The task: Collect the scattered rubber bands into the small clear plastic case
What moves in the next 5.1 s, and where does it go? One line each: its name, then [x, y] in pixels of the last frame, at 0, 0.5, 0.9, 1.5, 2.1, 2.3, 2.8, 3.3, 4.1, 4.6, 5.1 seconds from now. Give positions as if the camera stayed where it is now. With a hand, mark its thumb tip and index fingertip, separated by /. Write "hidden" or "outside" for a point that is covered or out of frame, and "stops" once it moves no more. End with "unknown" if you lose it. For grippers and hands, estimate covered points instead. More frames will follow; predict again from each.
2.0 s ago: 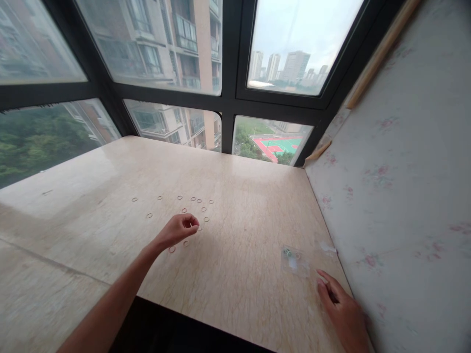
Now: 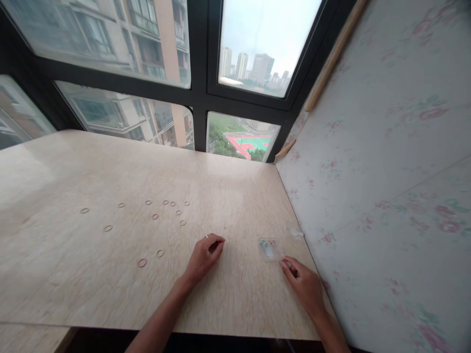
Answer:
yellow rubber band: [179, 213] [179, 213] [179, 213] [179, 213] [175, 214] [184, 218] [267, 230] [278, 241] hidden hidden hidden
yellow rubber band: [187, 203] [187, 203] [187, 203] [187, 203] [187, 203] [187, 203] [187, 203] [187, 203] [187, 203] [186, 207] [197, 210]
left hand: [221, 243]/[224, 244] [221, 243]/[224, 244] [221, 245]/[225, 245] [219, 248]/[223, 250] [219, 249]/[224, 250] [220, 248]/[226, 247] [221, 244]/[225, 244] [221, 242]/[223, 242] [186, 203]/[185, 203] [183, 206]/[182, 211] [197, 209]/[195, 214]
right hand: [283, 263]/[283, 260] [284, 264]/[280, 262] [286, 260]/[285, 256] [182, 215]/[180, 211] [176, 214]/[177, 217] [185, 216]/[189, 219] [269, 225]/[268, 228] [281, 240]/[279, 241] [260, 281]/[256, 271] unknown

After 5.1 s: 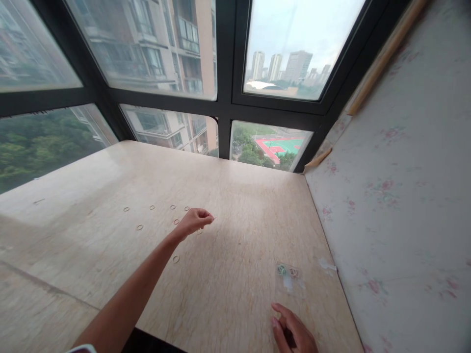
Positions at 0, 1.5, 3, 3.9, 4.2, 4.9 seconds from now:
yellow rubber band: [213, 221] [280, 257] hidden hidden hidden hidden
dark rubber band: [193, 210] [193, 210] [193, 210] [198, 216] [213, 224] [292, 278]
left hand: [213, 220]/[211, 224] [278, 257]/[279, 261] [218, 267]/[224, 265] [216, 257]/[221, 258] [216, 258]/[221, 258] [220, 260]/[223, 261]
right hand: [274, 322]/[270, 308] [280, 319]/[272, 314] [192, 219]/[190, 214] [195, 217]/[199, 216] [211, 225]/[212, 227] [292, 282]/[290, 283]

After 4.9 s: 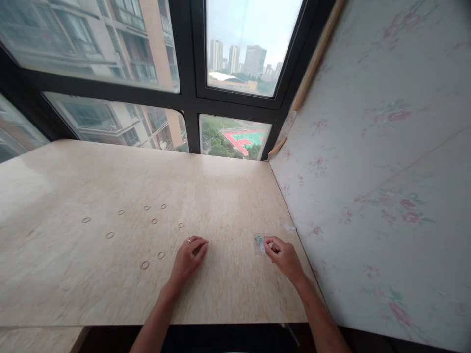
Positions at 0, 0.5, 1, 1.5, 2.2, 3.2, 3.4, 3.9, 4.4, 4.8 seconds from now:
red rubber band: [145, 265] [145, 265] [145, 266] [145, 267] [152, 268] [199, 244] [228, 239] [261, 246] [260, 248] hidden
left hand: [205, 244]/[208, 245] [202, 245]/[206, 247] [145, 269]/[146, 263] [147, 267]/[142, 273] [153, 268]/[149, 273] [201, 241]/[198, 245] [228, 239]/[226, 242] [260, 245]/[261, 248] [230, 245]/[232, 245] [218, 255]/[223, 250]
right hand: [265, 245]/[264, 247] [258, 269]/[254, 267] [254, 275]/[251, 271] [254, 277]/[250, 274] [255, 274]/[252, 273] [256, 270]/[253, 270] [256, 269]/[252, 268] [255, 270]/[250, 271] [256, 271]/[251, 271] [232, 259]/[229, 258]

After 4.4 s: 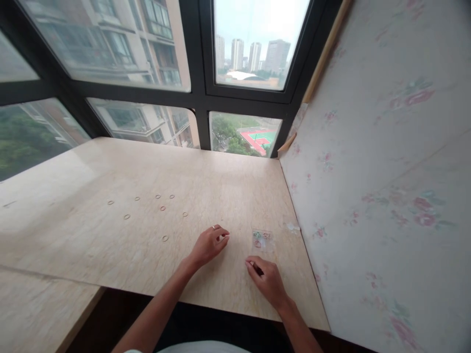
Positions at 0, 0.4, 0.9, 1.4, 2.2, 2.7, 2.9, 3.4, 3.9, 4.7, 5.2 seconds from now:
red rubber band: [163, 208] [163, 208] [163, 208] [163, 210] [225, 216] [260, 240] [257, 244] stops
dark rubber band: [171, 197] [171, 197] [171, 197] [171, 197] [171, 197] [171, 197] [171, 197] [171, 197] [171, 197] [175, 199] [220, 206]
left hand: [227, 237]/[229, 237] [214, 244]/[220, 241] [208, 244]/[214, 245] [208, 241]/[211, 245] [209, 236]/[215, 235] [209, 236]/[214, 235] [209, 236]/[214, 235] [203, 229]/[205, 218] [168, 199]/[170, 198] [174, 200]/[174, 200] [219, 205]/[218, 204]
right hand: [249, 264]/[245, 264] [225, 249]/[224, 248] [167, 212]/[166, 210] [161, 211]/[166, 212] [222, 216]/[223, 215] [260, 241]/[257, 238] [262, 240]/[260, 236] [247, 263]/[241, 257] stops

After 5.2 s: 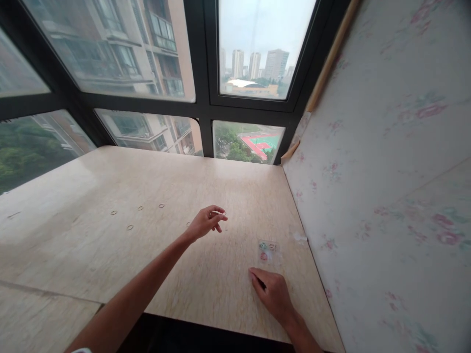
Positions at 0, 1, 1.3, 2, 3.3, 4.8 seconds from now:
olive rubber band: [161, 206] [161, 206] [161, 206] [161, 206] [176, 216] hidden
left hand: [224, 216]/[223, 215] [236, 239]/[240, 236] [209, 236]/[212, 235] [205, 237]/[204, 241] [205, 236]/[210, 235] [203, 231]/[207, 231]
right hand: [254, 275]/[247, 272] [259, 273]/[250, 267] [253, 274]/[249, 272] [164, 206]/[162, 204] [174, 215]/[179, 213] [269, 291]/[268, 291]

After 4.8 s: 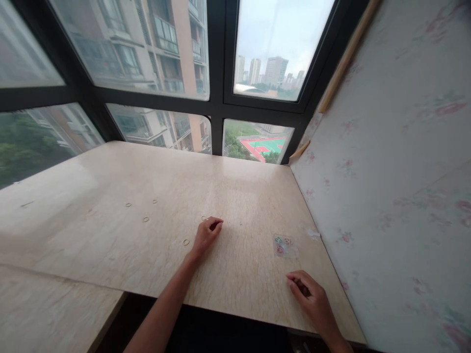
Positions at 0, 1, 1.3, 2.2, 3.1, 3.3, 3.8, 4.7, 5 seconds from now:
yellow rubber band: [204, 218] [204, 220] [207, 221] [291, 242] hidden hidden hidden hidden hidden
left hand: [220, 223]/[223, 224] [202, 221]/[202, 222] [205, 220]/[205, 221] [290, 244]/[293, 245] [230, 256]/[235, 255] [229, 254]/[234, 252] [223, 255]/[228, 242] [221, 252]/[227, 244] [222, 253]/[228, 245]
right hand: [290, 280]/[287, 281] [291, 276]/[288, 275] [292, 276]/[288, 276] [295, 274]/[290, 275] [283, 274]/[281, 272] [252, 260]/[249, 262] [188, 244]/[183, 240] [185, 241]/[183, 245] [187, 242]/[186, 246]

